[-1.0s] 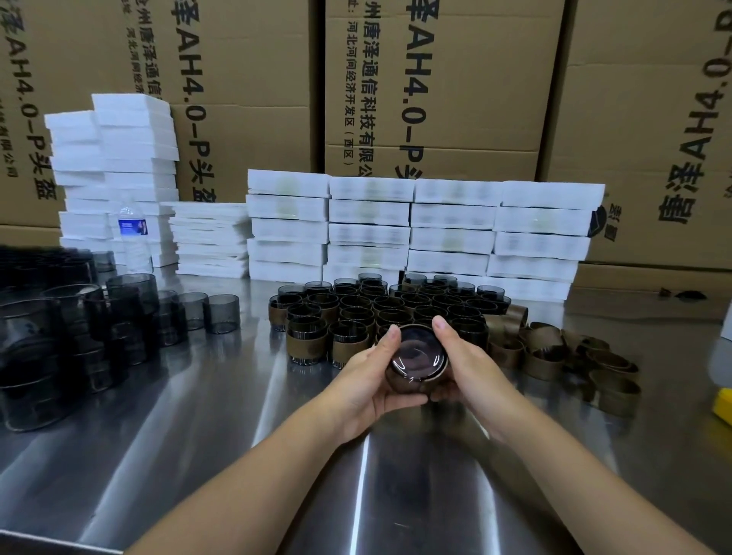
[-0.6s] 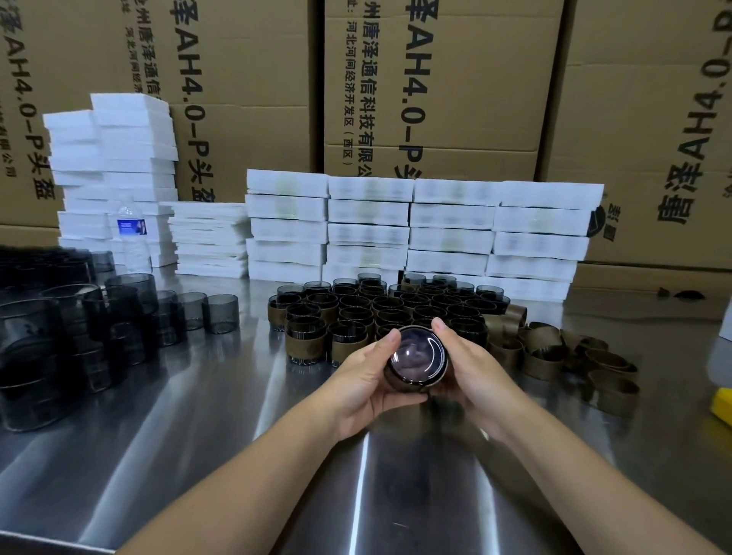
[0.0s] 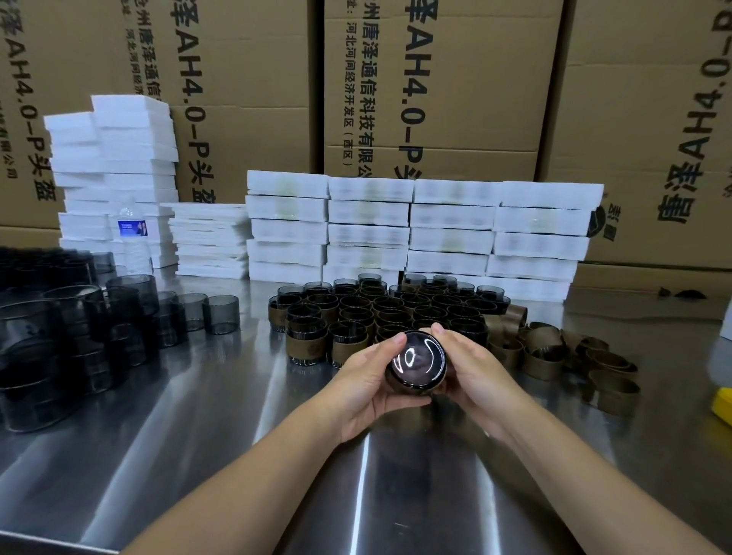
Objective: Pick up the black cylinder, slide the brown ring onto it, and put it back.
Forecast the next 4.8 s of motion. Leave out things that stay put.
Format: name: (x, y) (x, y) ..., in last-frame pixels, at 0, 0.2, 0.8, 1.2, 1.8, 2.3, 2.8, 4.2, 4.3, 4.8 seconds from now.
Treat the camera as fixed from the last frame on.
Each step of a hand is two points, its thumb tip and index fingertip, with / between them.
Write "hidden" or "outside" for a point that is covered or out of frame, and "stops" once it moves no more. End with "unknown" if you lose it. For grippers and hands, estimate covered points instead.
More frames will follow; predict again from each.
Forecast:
black glass cylinder with brown sleeve: (416, 362) (415, 363) (397, 366) stops
black glass cylinder: (222, 314) (222, 314) (222, 314) (222, 314) (222, 314) (222, 314) (247, 323) (378, 326) (385, 338) (386, 342)
brown ring sleeve: (612, 392) (612, 392) (612, 392) (612, 392) (612, 392) (612, 392) (612, 392) (556, 322) (523, 307) (452, 323)
left hand: (409, 335)/(430, 344) (409, 336)/(426, 342) (414, 387)/(395, 360) (403, 385)/(405, 359) (277, 333)/(264, 305) (262, 316)/(244, 295) (263, 340)/(259, 315) (369, 309)/(409, 329) (377, 316)/(413, 338) (393, 331)/(398, 329)
right hand: (431, 326)/(406, 334) (429, 324)/(406, 334) (473, 314)/(454, 325) (465, 321)/(449, 329) (457, 326)/(439, 338) (435, 330)/(421, 351) (482, 330)/(473, 332) (542, 326)/(558, 321) (503, 318)/(513, 316) (432, 339)/(441, 326)

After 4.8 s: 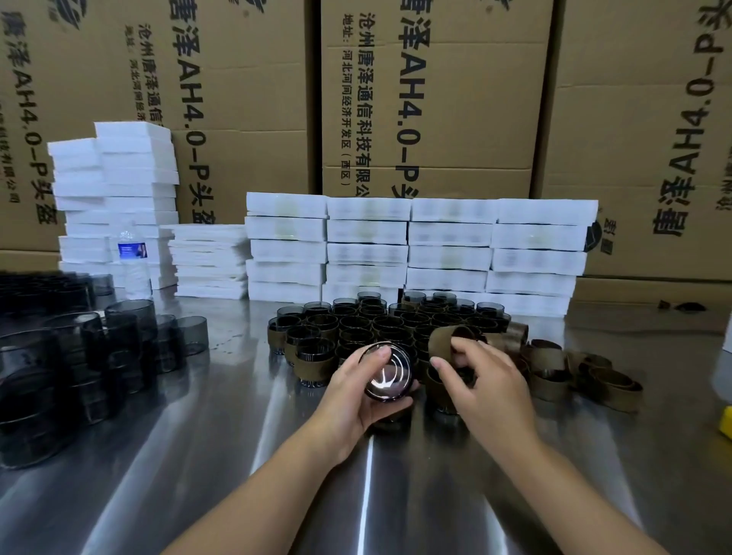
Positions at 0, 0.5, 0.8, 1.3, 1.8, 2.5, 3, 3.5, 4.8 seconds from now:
black glass cylinder: (387, 371) (385, 362) (400, 371) (395, 368) (394, 355) (400, 359) (414, 360) (415, 359) (430, 374)
brown ring sleeve: (453, 347) (444, 330) (430, 339) (408, 350) (407, 349) (407, 356) (414, 356) (414, 361) (430, 368)
left hand: (393, 356)/(399, 353) (370, 340)/(386, 338) (391, 344)/(414, 356) (415, 366)/(410, 346) (410, 366)/(395, 338) (405, 371)/(396, 336) (409, 362)/(416, 353) (395, 347)/(418, 354) (372, 336)/(384, 333)
right hand: (433, 363)/(442, 349) (445, 354)/(445, 328) (436, 362)/(426, 332) (413, 375)/(412, 335) (426, 362)/(424, 336) (433, 355)/(433, 348) (435, 338)/(415, 350) (451, 330)/(406, 361) (432, 355)/(425, 339)

